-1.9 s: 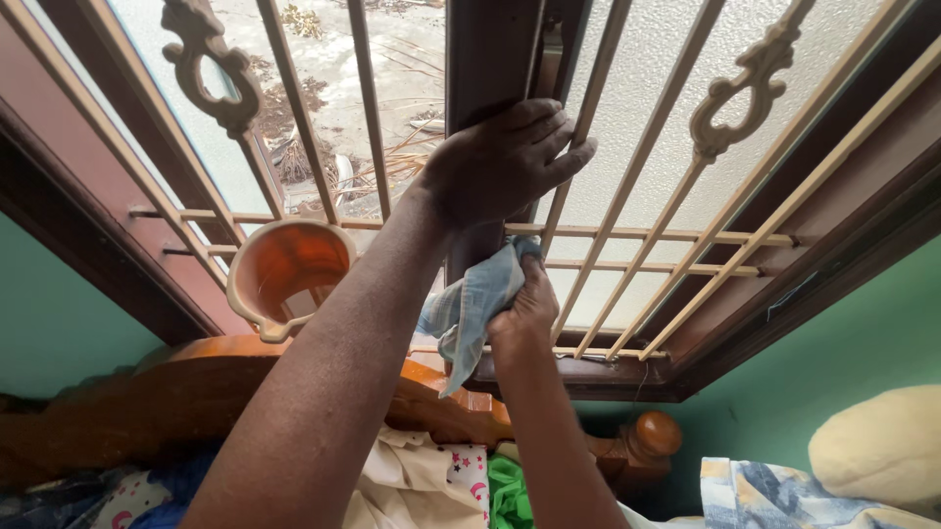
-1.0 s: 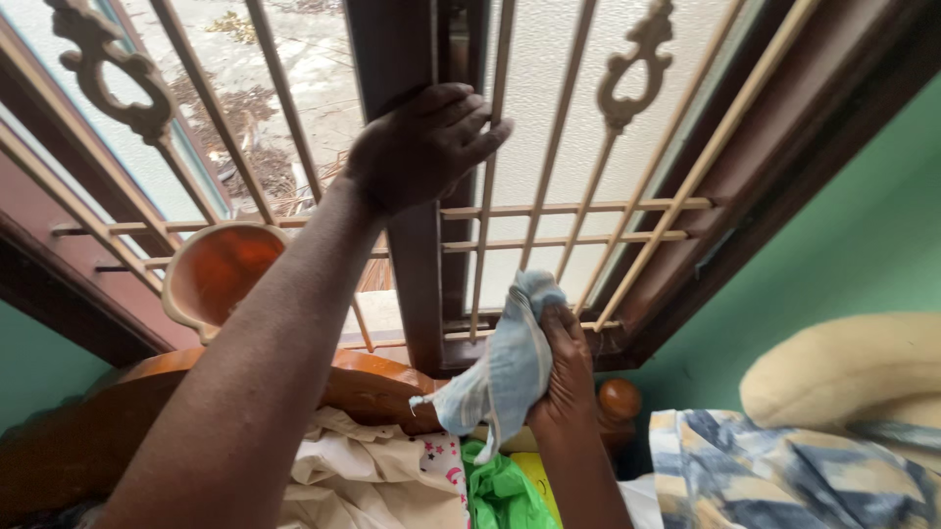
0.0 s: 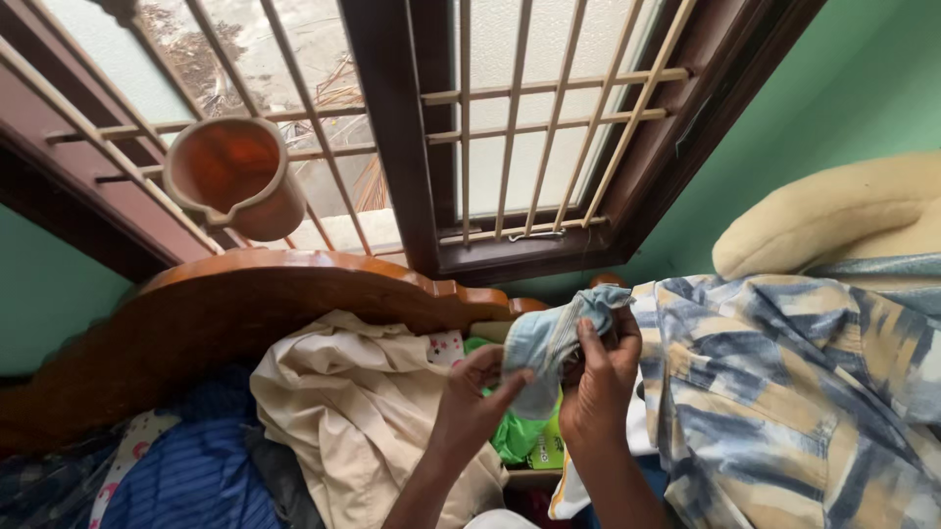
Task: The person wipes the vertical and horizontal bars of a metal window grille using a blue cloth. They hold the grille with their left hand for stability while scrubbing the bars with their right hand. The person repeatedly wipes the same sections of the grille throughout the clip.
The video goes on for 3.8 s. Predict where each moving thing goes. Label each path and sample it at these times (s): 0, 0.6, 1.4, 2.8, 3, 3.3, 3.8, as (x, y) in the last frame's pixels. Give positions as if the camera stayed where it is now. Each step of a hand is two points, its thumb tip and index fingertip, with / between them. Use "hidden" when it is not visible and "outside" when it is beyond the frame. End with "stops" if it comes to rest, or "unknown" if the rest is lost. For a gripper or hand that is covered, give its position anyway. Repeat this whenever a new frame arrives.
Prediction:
light blue cloth: (551, 341) (508, 363) (557, 389) (597, 243) (581, 212) (582, 226) (567, 224)
left hand: (530, 376)/(527, 362) (510, 378)/(515, 356) (522, 418)/(502, 352) outside (425, 10)/outside (429, 20)/(411, 27) (484, 109)/(448, 30)
right hand: (589, 325)/(612, 302) (586, 397)/(589, 373) (571, 393)/(566, 373) (616, 152)/(614, 134) (605, 162)/(585, 151) (608, 163)/(597, 149) (577, 175)/(573, 143)

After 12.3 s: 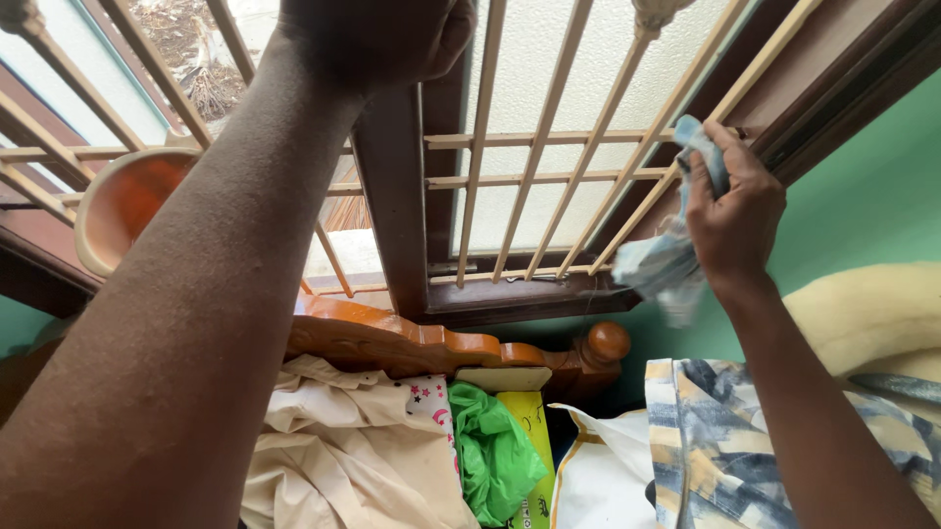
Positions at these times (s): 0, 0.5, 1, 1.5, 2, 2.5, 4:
light blue cloth: (669, 242) (651, 219) (656, 238) (711, 245) (690, 221) (690, 232) (605, 230)
right hand: (703, 149)/(708, 123) (688, 152)/(686, 124) (668, 151)/(671, 129) (759, 148)/(756, 123) (731, 144)/(734, 122) (714, 151)/(716, 134) (614, 146)/(619, 119)

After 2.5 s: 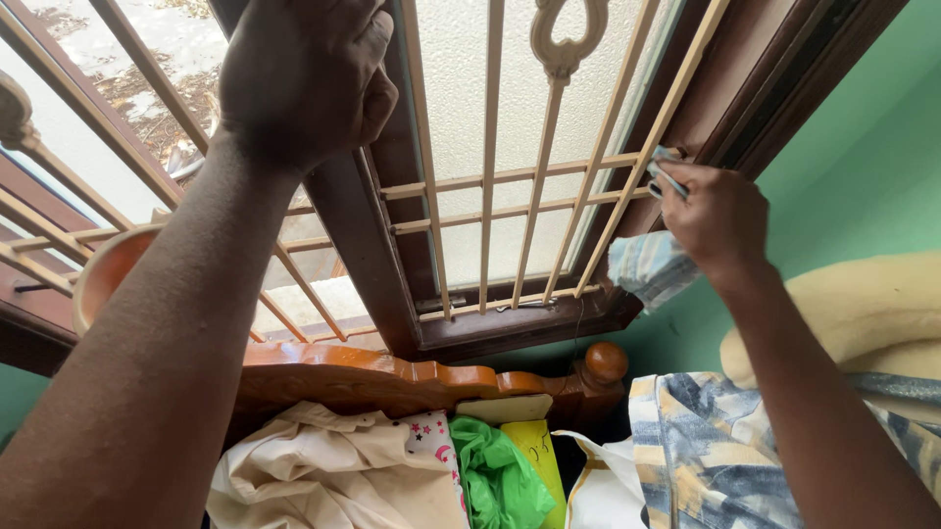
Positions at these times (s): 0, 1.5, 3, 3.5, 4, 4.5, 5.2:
light blue cloth: (651, 256) (569, 261) (523, 280) (480, 245) (465, 174) (440, 252) (498, 289)
left hand: (367, 65)/(359, 21) (357, 46)/(350, 18) (352, 55)/(350, 20) (363, 40)/(343, 21) (356, 47)/(354, 22) (363, 42)/(349, 19) (367, 53)/(353, 19)
right hand: (661, 178)/(662, 162) (567, 182)/(569, 157) (522, 193)/(512, 157) (472, 204)/(469, 167) (451, 188)/(451, 162) (418, 219)/(414, 180) (392, 228)/(387, 184)

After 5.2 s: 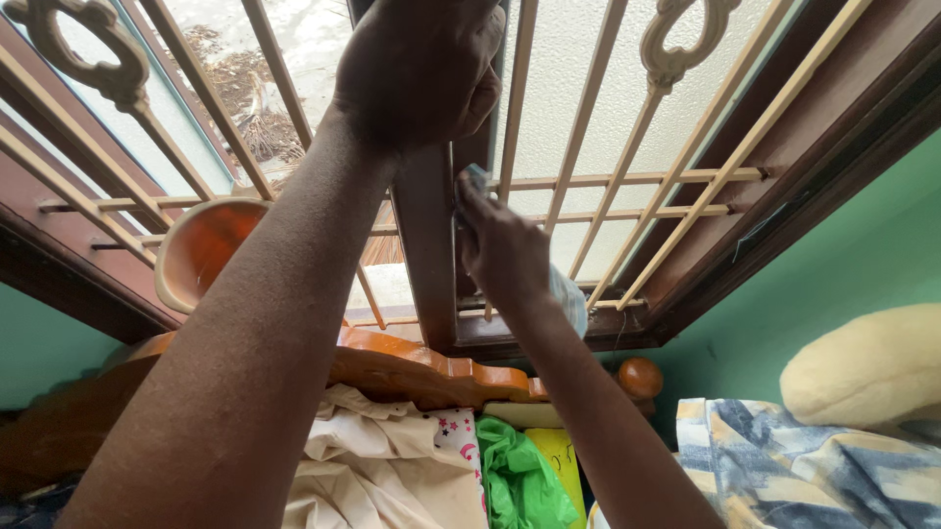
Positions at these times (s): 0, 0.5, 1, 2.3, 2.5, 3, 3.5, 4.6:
light blue cloth: (559, 291) (494, 272) (475, 280) (506, 283) (513, 294) (516, 299) (553, 339) (579, 283)
right hand: (460, 220)/(462, 177) (493, 257)/(489, 217) (468, 240)/(479, 202) (502, 236)/(507, 209) (533, 230)/(533, 210) (512, 233)/(509, 205) (576, 231)/(565, 227) (582, 222)/(590, 204)

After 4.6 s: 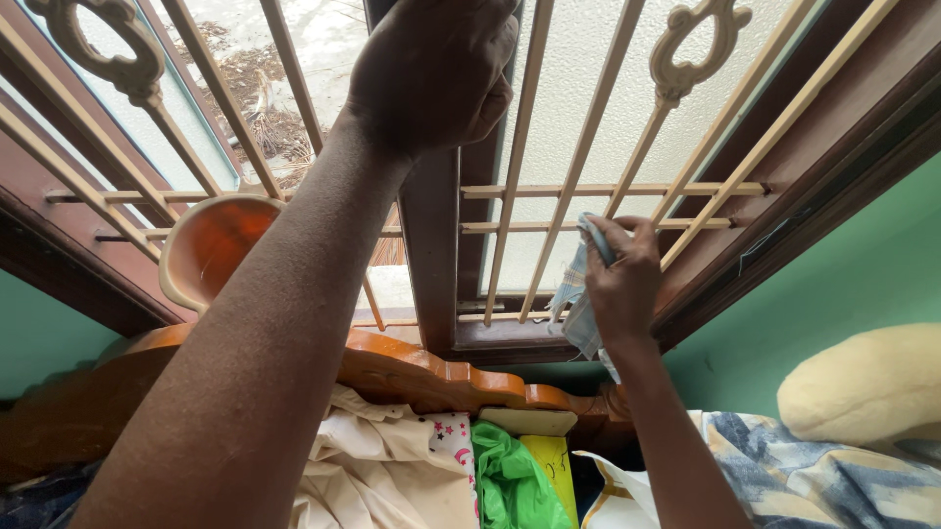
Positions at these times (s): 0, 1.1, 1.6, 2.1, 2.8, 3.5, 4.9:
light blue cloth: (581, 294) (576, 306) (610, 316) (598, 300) (600, 298) (632, 313) (665, 326)
left hand: (477, 58)/(478, 23) (475, 62)/(478, 30) (483, 67)/(481, 22) (486, 62)/(484, 18) (491, 65)/(490, 16) (489, 54)/outside (481, 65)/(484, 0)
right hand: (585, 234)/(593, 217) (592, 244)/(589, 224) (642, 238)/(648, 219) (626, 238)/(630, 218) (609, 244)/(607, 222) (655, 236)/(659, 206) (674, 252)/(667, 232)

